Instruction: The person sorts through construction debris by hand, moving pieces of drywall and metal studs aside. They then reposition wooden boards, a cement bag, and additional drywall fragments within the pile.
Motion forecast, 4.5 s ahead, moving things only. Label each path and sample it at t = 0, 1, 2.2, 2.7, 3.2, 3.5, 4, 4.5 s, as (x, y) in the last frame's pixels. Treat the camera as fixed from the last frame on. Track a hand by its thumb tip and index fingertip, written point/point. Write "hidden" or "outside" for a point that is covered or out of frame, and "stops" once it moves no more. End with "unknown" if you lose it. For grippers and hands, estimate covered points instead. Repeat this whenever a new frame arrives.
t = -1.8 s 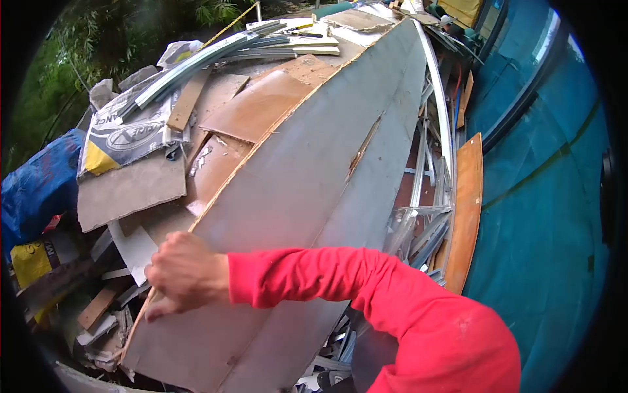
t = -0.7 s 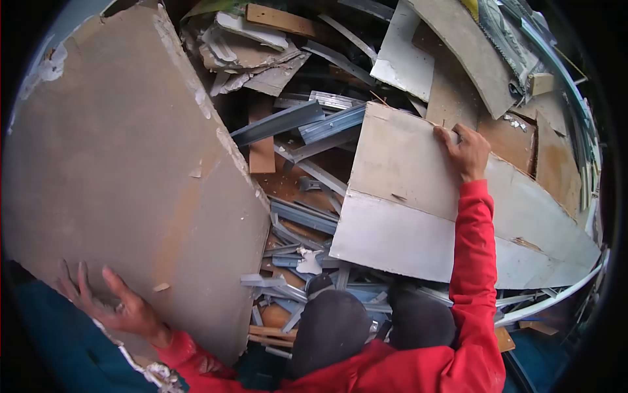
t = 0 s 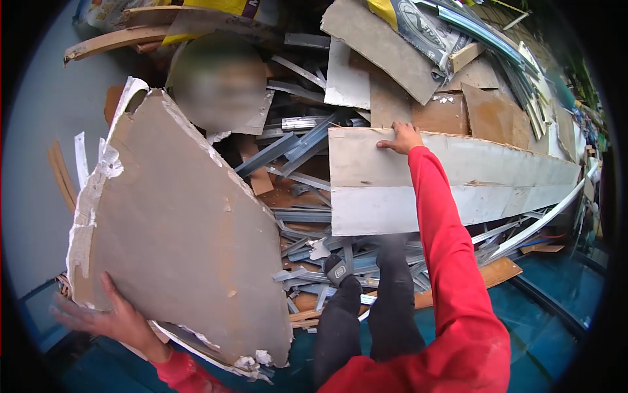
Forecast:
long white painted wooden panel: (461, 185) (463, 177) (501, 204) (481, 199) (473, 193) (486, 198) (544, 194) (571, 221)
left hand: (100, 276)/(61, 296) (88, 255)/(56, 270) (216, 232)/(169, 182) (390, 183)/(387, 165) (382, 164)/(367, 156) (402, 173)/(384, 163) (516, 100)/(501, 76) (579, 196)/(572, 163)
right hand: (378, 146)/(396, 129) (380, 145)/(394, 130) (399, 199)/(412, 179) (415, 211)/(428, 211) (395, 247)/(378, 244) (395, 251)/(377, 246) (442, 258)/(416, 251) (446, 274)/(415, 267)

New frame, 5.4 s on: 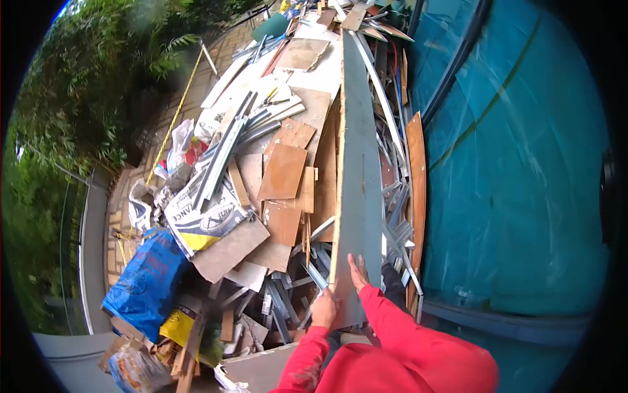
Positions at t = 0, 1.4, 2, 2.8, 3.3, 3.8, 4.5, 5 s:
long white painted wooden panel: (359, 162) (342, 204) (278, 259) (300, 234) (318, 218) (392, 198) (390, 208) (391, 207)
left hand: (339, 299)/(324, 294) (269, 381)/(251, 377) outside/(246, 391) outside outside outside outside outside
right hand: (347, 257)/(363, 256) (326, 272)/(343, 252) (287, 293)/(278, 269) (310, 300)/(304, 273) (320, 297)/(319, 274) (392, 298)/(401, 284) (378, 307)/(385, 293) (377, 300)/(382, 288)

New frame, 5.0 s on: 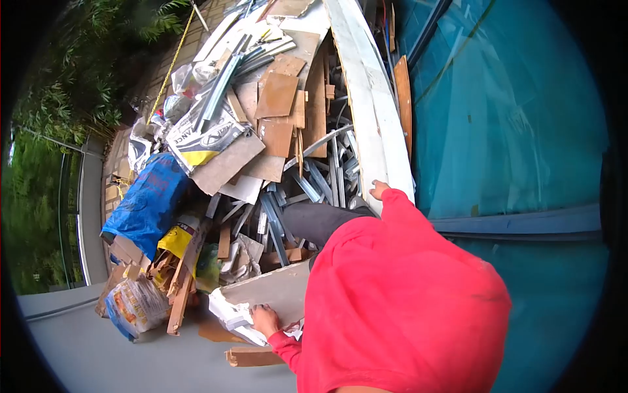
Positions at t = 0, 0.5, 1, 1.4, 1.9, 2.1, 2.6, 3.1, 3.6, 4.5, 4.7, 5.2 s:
long white painted wooden panel: (373, 103) (373, 109) (368, 115) (376, 96) stops
bundle of metal studs: (218, 88) (218, 88) (218, 88) (218, 88) (218, 88) (218, 88) (218, 88) (218, 88) (222, 81) (229, 69) (230, 68) (220, 55)
left hand: (267, 305)/(264, 307) (267, 301)/(265, 303) (268, 299)/(264, 301) (268, 298)/(261, 299) (238, 205)/(229, 210) (221, 178)/(224, 183) (224, 179)/(220, 186) (221, 125)/(206, 121) (222, 99)/(206, 93) (222, 95)/(212, 81) (221, 93)/(212, 80) (208, 70)/(206, 58)
right hand: (368, 192)/(372, 183) (357, 194)/(362, 185) (366, 201)/(369, 194) (378, 210)/(379, 205) (345, 186)/(355, 176) (339, 188)/(350, 172) (335, 177)/(345, 163) (267, 98)/(275, 89) (263, 97)/(270, 87) stops

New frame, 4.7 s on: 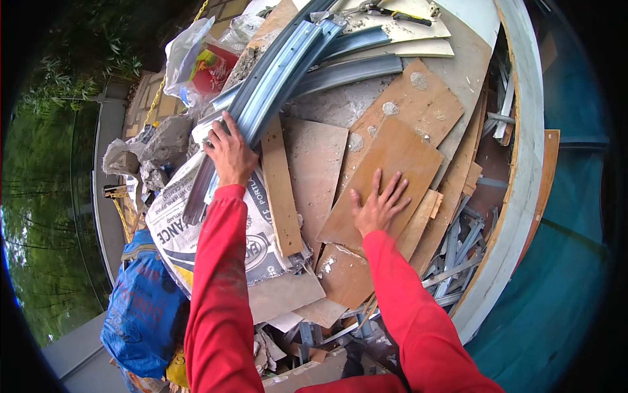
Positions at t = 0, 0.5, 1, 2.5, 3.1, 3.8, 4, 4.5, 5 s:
bundle of metal studs: (280, 74) (277, 2) outside stops
narrow wooden plank: (280, 187) (280, 187) (280, 187) (227, 388) outside hidden hidden hidden hidden
white and yellow cement bag: (245, 236) (245, 236) (245, 236) (245, 236) (245, 236) (245, 236) (220, 242) (184, 271) (247, 351)
small grey drywall piece: (280, 297) (280, 297) (280, 297) hidden hidden (259, 291) (258, 297) (211, 318) (296, 381)
left hand: (246, 150)/(222, 113) (213, 77)/(204, 42) (203, 168)/(173, 163) outside outside (242, 317)/(245, 308) (231, 326)/(233, 314) (182, 360)/(180, 346) outside

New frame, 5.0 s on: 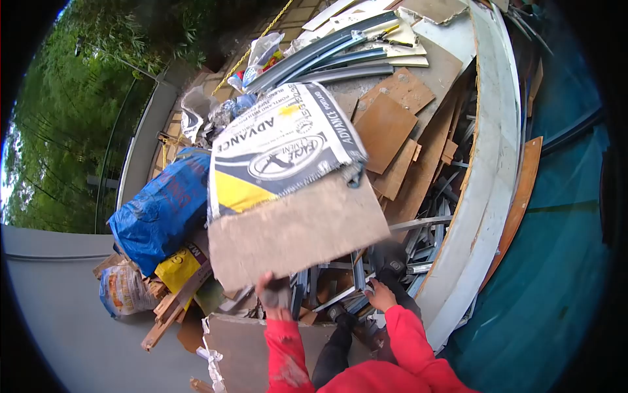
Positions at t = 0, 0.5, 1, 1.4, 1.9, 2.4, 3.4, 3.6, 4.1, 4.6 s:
white and yellow cement bag: (283, 147) (406, 170) (496, 206) (491, 218) (491, 218) (491, 218) (504, 231) stops
small grey drywall piece: (297, 231) (379, 260) (465, 249) (451, 247) (451, 247) (451, 247) (480, 285) (471, 288) stops
bunch of brown plywood scraps: (385, 138) (385, 138) (385, 138) (385, 138) (391, 151) (401, 160) (422, 169) (420, 176) (468, 175) (480, 201)
left hand: (267, 273)/(269, 262) (360, 301)/(361, 279) (456, 266)/(455, 252) (414, 241)/(415, 236) (356, 157)/(338, 145) (367, 162)/(351, 147) (394, 170)/(386, 162) (395, 175)/(387, 166) (443, 174)/(433, 166) (467, 191)/(458, 174)
right hand: (366, 292)/(372, 280) (363, 286)/(370, 276) (361, 288)/(368, 276) (366, 294)/(370, 283) (380, 278)/(391, 267) (434, 252)/(447, 240) (470, 296)/(483, 277) (457, 298)/(470, 281) (397, 298)/(406, 280) (376, 300)/(382, 288)

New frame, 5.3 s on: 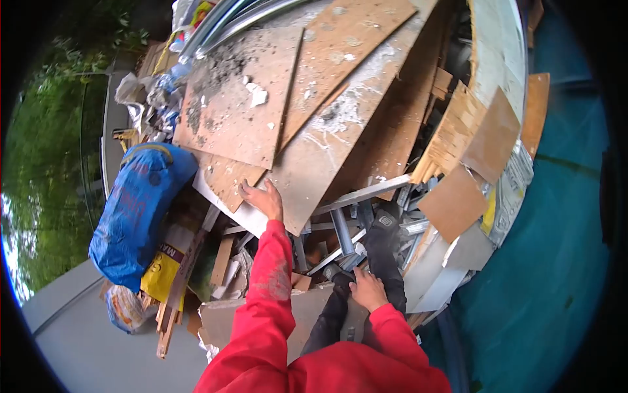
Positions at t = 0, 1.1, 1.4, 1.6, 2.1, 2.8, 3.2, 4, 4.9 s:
square pale plywood sheet: (240, 96) (246, 113) (291, 149) (298, 171) (396, 133) (481, 155) (474, 150) stops
long plywood strip with mortar spots: (324, 59) (324, 59) (324, 59) (324, 59) (324, 59) (324, 59) (296, 90) (326, 146) (495, 206)
left hand: (266, 178)/(246, 180) (247, 185)/(244, 177) (299, 237)/(290, 225) (294, 254)/(300, 242) (312, 228)/(316, 232) (313, 169)/(307, 166) (236, 197)/(235, 201) (293, 294)/(282, 279) (361, 271)/(362, 261)
right hand: (351, 285)/(358, 268) (350, 266)/(355, 252) (370, 189)/(372, 181) (360, 185)/(356, 180) (422, 230)/(418, 217) (481, 221)/(475, 215) (393, 245)/(411, 236) (332, 201)/(333, 191) (506, 221)/(498, 219)

